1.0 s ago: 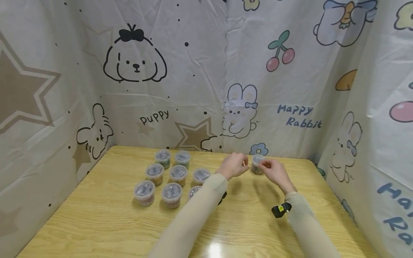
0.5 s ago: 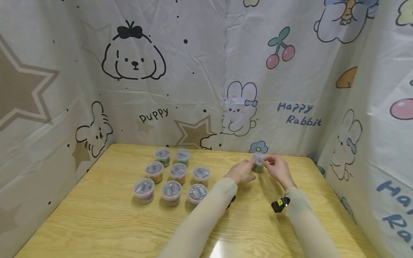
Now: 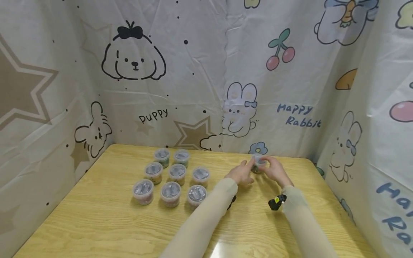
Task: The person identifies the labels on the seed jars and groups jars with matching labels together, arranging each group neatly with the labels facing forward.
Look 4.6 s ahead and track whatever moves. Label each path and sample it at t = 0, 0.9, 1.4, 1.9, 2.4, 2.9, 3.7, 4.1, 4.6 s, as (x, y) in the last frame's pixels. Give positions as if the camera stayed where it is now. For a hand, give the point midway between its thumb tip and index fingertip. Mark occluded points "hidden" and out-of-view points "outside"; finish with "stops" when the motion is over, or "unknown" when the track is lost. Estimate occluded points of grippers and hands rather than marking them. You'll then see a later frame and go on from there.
clear plastic seed jar with teal label: (257, 163) (251, 158) (247, 152) (242, 149) (233, 148) (228, 150) (222, 153) stops
left hand: (253, 167) (246, 161) (242, 154) (238, 148) (230, 147) (224, 149) (217, 152) (215, 150) (216, 148)
right hand: (259, 161) (252, 163) (248, 157) (245, 149) (238, 149) (233, 151) (225, 150) stops

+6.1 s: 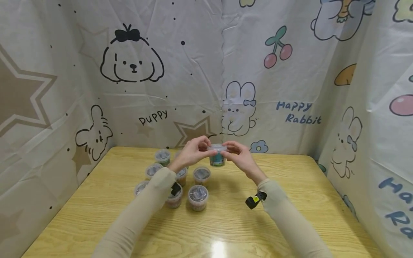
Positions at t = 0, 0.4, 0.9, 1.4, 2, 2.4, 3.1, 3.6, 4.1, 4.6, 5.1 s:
clear plastic seed jar with teal label: (217, 156) (217, 157) (214, 155) (215, 156) (214, 157) (211, 154) (207, 154) (204, 154) (204, 157) (203, 160) (203, 162)
left hand: (213, 150) (211, 151) (212, 150) (211, 151) (211, 152) (206, 153) (204, 153) (202, 153) (201, 155) (199, 160) (199, 161)
right hand: (222, 148) (221, 148) (220, 149) (220, 149) (220, 150) (215, 151) (211, 152) (207, 153) (208, 156) (207, 160) (207, 161)

